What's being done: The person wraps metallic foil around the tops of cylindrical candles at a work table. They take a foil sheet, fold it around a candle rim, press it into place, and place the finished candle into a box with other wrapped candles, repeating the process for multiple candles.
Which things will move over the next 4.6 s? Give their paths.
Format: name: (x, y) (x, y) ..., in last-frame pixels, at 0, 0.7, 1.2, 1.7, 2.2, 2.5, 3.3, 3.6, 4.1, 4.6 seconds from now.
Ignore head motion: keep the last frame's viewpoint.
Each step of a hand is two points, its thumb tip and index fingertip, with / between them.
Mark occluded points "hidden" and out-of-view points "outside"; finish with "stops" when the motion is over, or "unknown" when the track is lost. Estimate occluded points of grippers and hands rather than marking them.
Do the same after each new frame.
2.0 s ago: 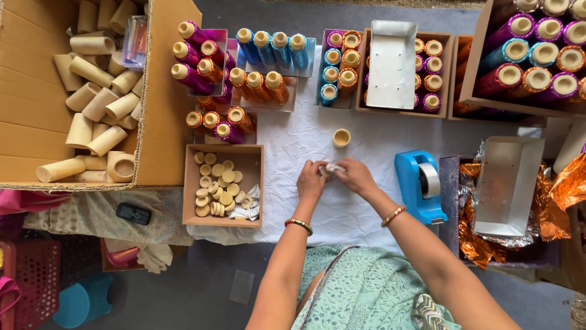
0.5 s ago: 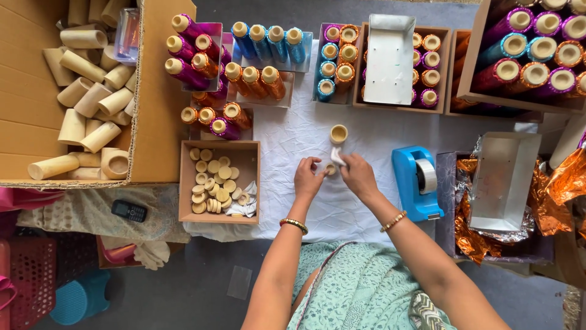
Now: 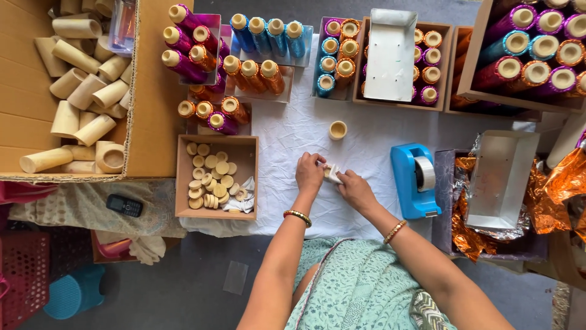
small white wiping cloth: (333, 173) (333, 170) (322, 155) (339, 175) (329, 163) (342, 168) (354, 162) (335, 157) (348, 152) (345, 168)
small round wooden cap: (326, 170) (326, 172) (329, 172) (331, 171) (333, 170) (333, 169) (337, 166) stops
right hand: (340, 182)/(338, 171) (339, 178)/(335, 170) (330, 161)/(326, 151) (343, 181)/(342, 173) (337, 170)/(331, 161) (347, 174)/(345, 169) (354, 172)/(353, 164) (339, 164)/(335, 158) (354, 159)/(351, 152) (351, 174)/(349, 164)

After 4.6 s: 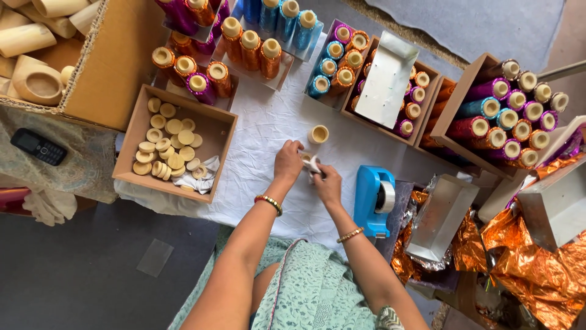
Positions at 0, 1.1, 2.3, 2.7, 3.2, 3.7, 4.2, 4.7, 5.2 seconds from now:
small white wiping cloth: (312, 165) (304, 152) (308, 176) (308, 152) (312, 159) (310, 162) (309, 157) (308, 159) (327, 152)
right hand: (317, 172)/(317, 161) (310, 159)/(304, 147) (313, 181)/(313, 172) (313, 159)/(308, 150) (320, 171)/(318, 159) (314, 163)/(310, 157) (312, 166)/(310, 162) (316, 164)/(310, 161) (326, 157)/(324, 153)

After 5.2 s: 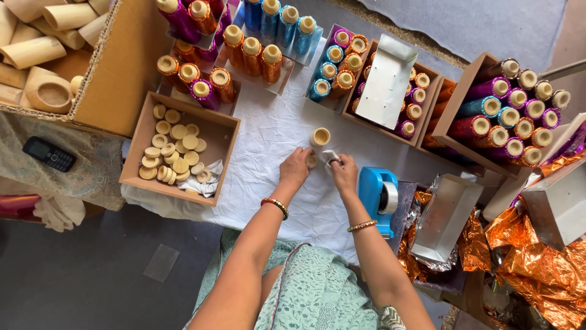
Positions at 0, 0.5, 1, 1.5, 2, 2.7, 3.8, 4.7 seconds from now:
small white wiping cloth: (331, 157) (313, 163) (312, 163) (312, 159) (316, 159) (319, 154) (321, 149) (341, 159)
small round wooden cap: (311, 160) hidden hidden hidden (309, 161) (309, 156) (307, 151) (301, 153)
left hand: (309, 167)/(313, 155) (307, 165)/(313, 154) (306, 165)/(313, 154) (306, 164)/(310, 153) (310, 162)/(309, 156) (309, 154)/(310, 149) (309, 151)/(307, 147) (294, 152)/(295, 144)
right hand: (330, 162)/(328, 158) (317, 166)/(316, 162) (316, 166)/(313, 160) (318, 167)/(313, 154) (319, 164)/(314, 154) (321, 160)/(317, 147) (323, 157)/(321, 144) (343, 177)/(339, 159)

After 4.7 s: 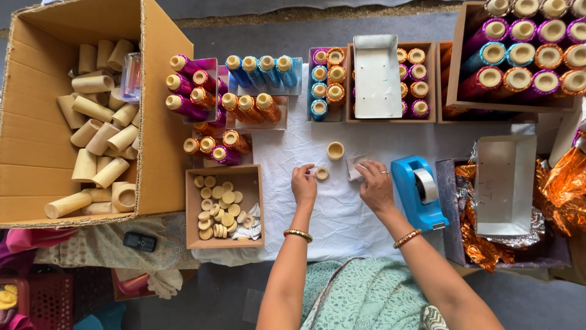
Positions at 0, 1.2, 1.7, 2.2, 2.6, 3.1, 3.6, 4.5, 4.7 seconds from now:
small round wooden cap: (321, 173) hidden (327, 174) (329, 179) (330, 172) (332, 174) (334, 177) (348, 178) (348, 178)
left hand: (315, 174)/(313, 168) (303, 278)/(305, 271) (307, 228)/(308, 217) (304, 227)/(307, 214) (304, 226)/(308, 212) (308, 224)/(310, 211) (306, 220)/(309, 208) (304, 203)/(308, 187) (303, 198)/(306, 183)
right hand: (366, 183)/(355, 168) (324, 183)/(317, 175) (329, 183)/(325, 167) (334, 181)/(331, 176) (340, 184)/(333, 169) (331, 183)/(327, 175) (332, 184)/(335, 168) (492, 210)/(490, 199) outside

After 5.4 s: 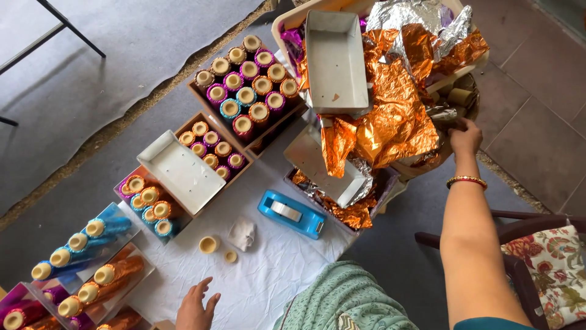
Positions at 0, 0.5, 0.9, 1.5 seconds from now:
left hand: (219, 295)/(210, 279) (227, 290)/(219, 273) (233, 292)/(224, 274) (234, 296)/(226, 278)
right hand: (449, 130)/(458, 118) (424, 138)/(434, 124) (434, 153)/(431, 145) (374, 179)/(375, 177)

